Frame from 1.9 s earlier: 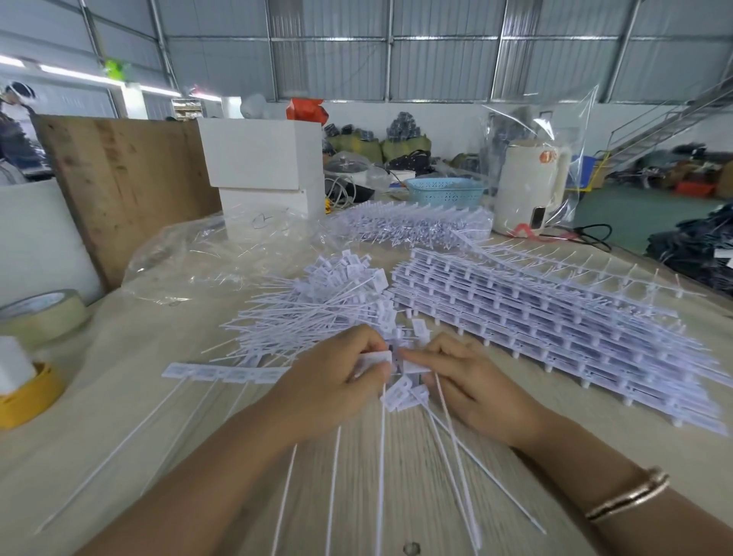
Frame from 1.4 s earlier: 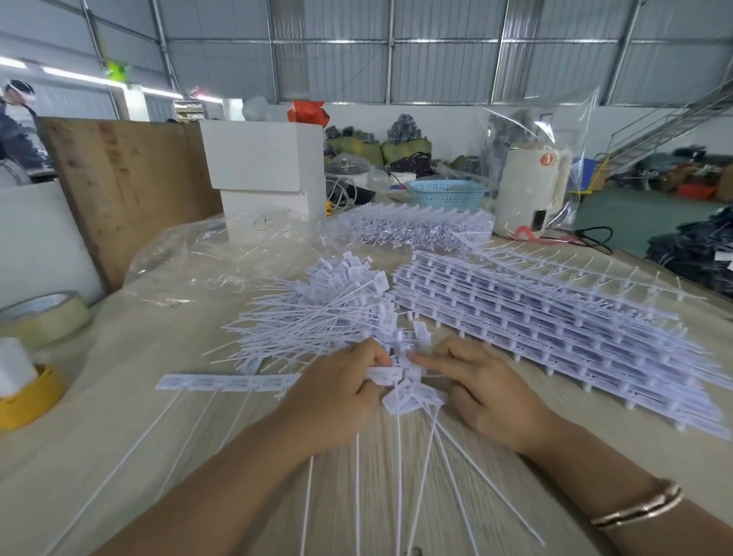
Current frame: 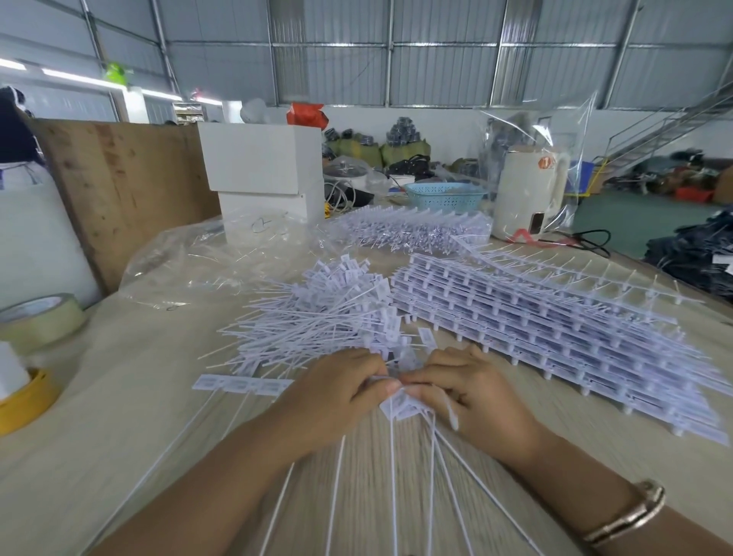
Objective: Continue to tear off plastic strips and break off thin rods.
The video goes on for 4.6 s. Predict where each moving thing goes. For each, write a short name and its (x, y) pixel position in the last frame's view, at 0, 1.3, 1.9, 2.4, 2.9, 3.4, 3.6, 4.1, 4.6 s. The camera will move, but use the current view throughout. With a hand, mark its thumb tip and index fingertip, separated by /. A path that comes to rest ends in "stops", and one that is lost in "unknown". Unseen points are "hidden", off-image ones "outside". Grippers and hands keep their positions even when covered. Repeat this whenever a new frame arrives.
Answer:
strip of white plastic tag seals: (284, 386) (292, 378) (309, 384) (306, 390) (309, 379) (300, 380) (306, 379) (329, 384) (332, 381)
left hand: (397, 382)/(380, 392) (385, 379)/(404, 367) (383, 362)/(375, 381) (397, 378)/(397, 391) (379, 369)/(406, 369) (373, 364)/(400, 342) (380, 368)/(400, 330) (384, 356)/(373, 386) (405, 374)/(385, 383)
right hand: (404, 384)/(391, 380) (442, 391)/(400, 366) (417, 369)/(399, 360) (404, 384)/(393, 373) (420, 371)/(394, 348) (451, 393)/(399, 373) (412, 391)/(389, 359) (423, 362)/(406, 357) (408, 374)/(400, 383)

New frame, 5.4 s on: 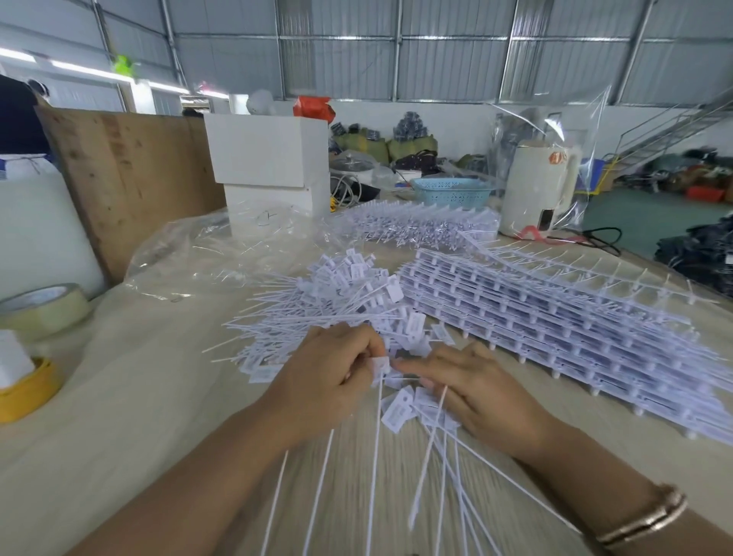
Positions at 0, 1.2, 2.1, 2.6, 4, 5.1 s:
strip of white plastic tag seals: (355, 369) (378, 365) (383, 367) (375, 358) (390, 365) (378, 364)
left hand: (374, 361)/(379, 369) (390, 356)/(376, 373) (408, 363)/(383, 379) (377, 358)/(394, 342) (401, 368)/(388, 382) (361, 361)/(381, 380)
right hand: (422, 380)/(391, 364) (433, 360)/(411, 342) (422, 357)/(408, 373) (418, 378)/(394, 363) (421, 366)/(410, 358) (467, 361)/(421, 333)

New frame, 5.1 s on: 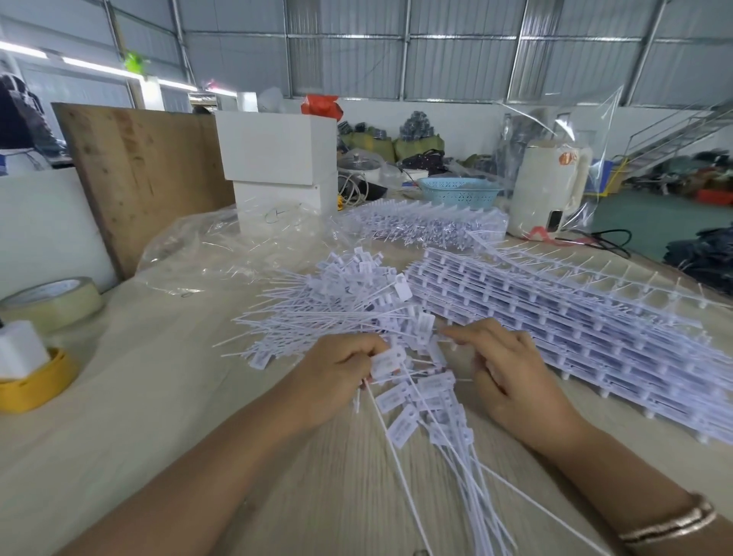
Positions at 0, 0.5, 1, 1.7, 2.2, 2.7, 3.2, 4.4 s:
strip of white plastic tag seals: (386, 362) (413, 352) (407, 361) hidden hidden hidden hidden hidden
bunch of loose white tag seals: (435, 421) (435, 421) (435, 421) (435, 421) (411, 409) (403, 414) (409, 406) (394, 356)
left hand: (369, 359)/(389, 378) (407, 355)/(402, 377) (411, 362)/(413, 373) (407, 342)/(375, 362) (443, 445)/(371, 429) (390, 426)/(382, 406) (374, 426)/(392, 399) (372, 329)/(370, 287)
right hand: (476, 361)/(430, 333) (444, 350)/(429, 330) (433, 356)/(417, 358) (469, 367)/(426, 351) (443, 447)/(435, 474) (488, 369)/(450, 375) (507, 356)/(470, 355) (509, 350)/(478, 353)

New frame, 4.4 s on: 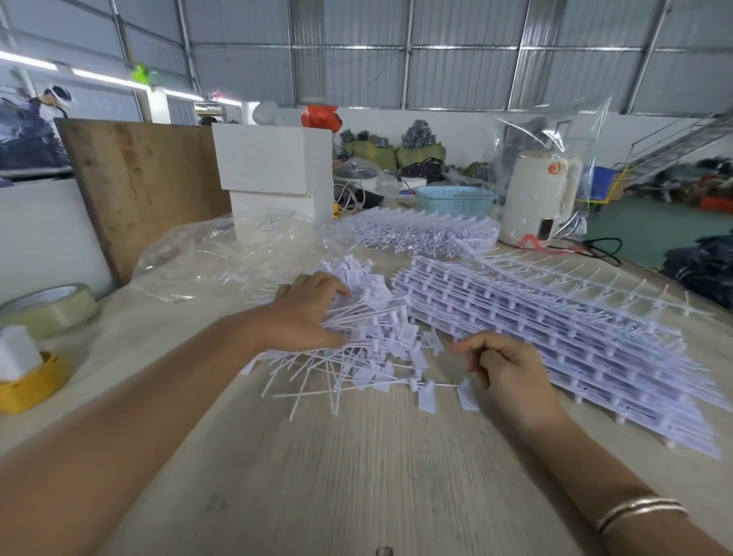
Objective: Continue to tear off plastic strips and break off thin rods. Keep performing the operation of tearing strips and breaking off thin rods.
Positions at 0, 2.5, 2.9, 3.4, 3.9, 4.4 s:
strip of white plastic tag seals: hidden hidden hidden hidden (530, 275) (547, 258)
left hand: (351, 336)/(352, 295) (455, 302)/(469, 308) (462, 315)/(466, 335) (470, 308)/(472, 323) (508, 295)/(504, 274) (509, 300)/(508, 296)
right hand: (484, 357)/(451, 359) (479, 323)/(466, 300) (522, 298)/(523, 300) (559, 288)/(550, 297) (533, 266)/(536, 281) (557, 202)/(550, 208)

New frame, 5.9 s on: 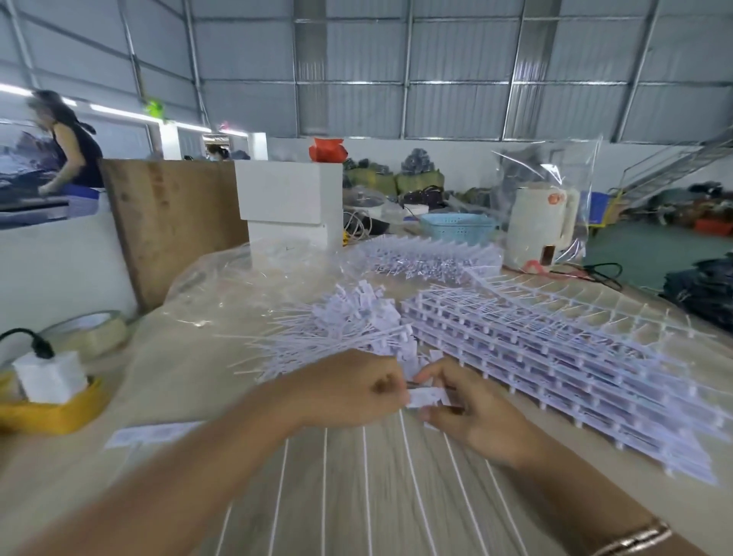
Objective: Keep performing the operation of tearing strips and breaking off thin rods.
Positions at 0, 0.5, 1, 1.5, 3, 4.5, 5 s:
strip of white plastic tag seals: (281, 415) (281, 425) (267, 430) (260, 432) (251, 428) (280, 425) (267, 418)
left hand: (407, 396)/(400, 398) (417, 421)/(408, 427) (409, 425)/(408, 428) (410, 423)/(407, 429) (392, 417)/(380, 422) (405, 426)/(388, 433) (376, 399)/(347, 409)
right hand: (414, 409)/(415, 392) (430, 415)/(416, 408) (422, 426)/(411, 415) (430, 399)/(421, 413) (436, 392)/(436, 418) (415, 405)/(426, 430) (469, 371)/(441, 364)

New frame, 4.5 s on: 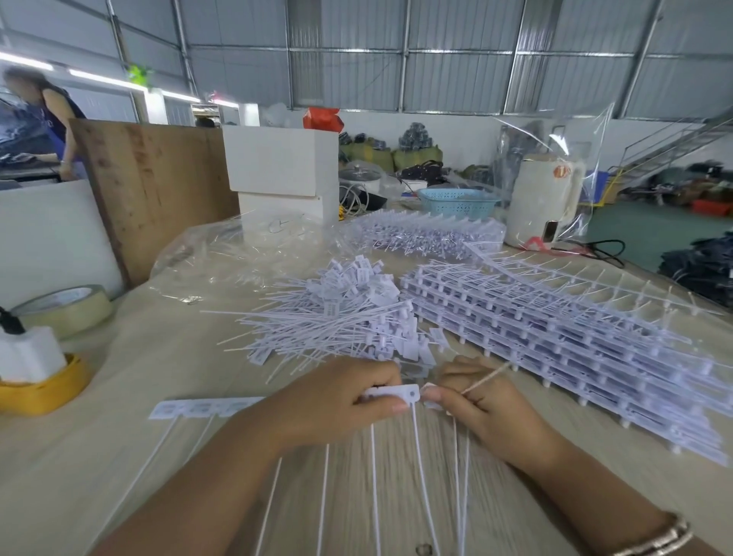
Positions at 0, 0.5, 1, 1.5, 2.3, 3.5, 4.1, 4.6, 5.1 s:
strip of white plastic tag seals: (275, 404) (261, 396) (281, 406) (284, 407) (312, 391) (308, 391) (325, 386) (340, 378) (342, 385)
left hand: (408, 405)/(390, 412) (378, 377)/(347, 388) (403, 375)/(399, 366) (397, 378)/(364, 406) (417, 393)/(382, 402) (391, 378)/(413, 354) (405, 378)/(387, 396) (416, 384)/(388, 390) (413, 381)/(384, 397)
right hand: (418, 383)/(430, 409) (477, 348)/(446, 341) (446, 405)/(404, 348) (417, 382)/(404, 368) (422, 375)/(412, 395) (420, 403)/(396, 355) (417, 387)/(405, 368) (430, 369)/(428, 387) (428, 372)/(432, 405)

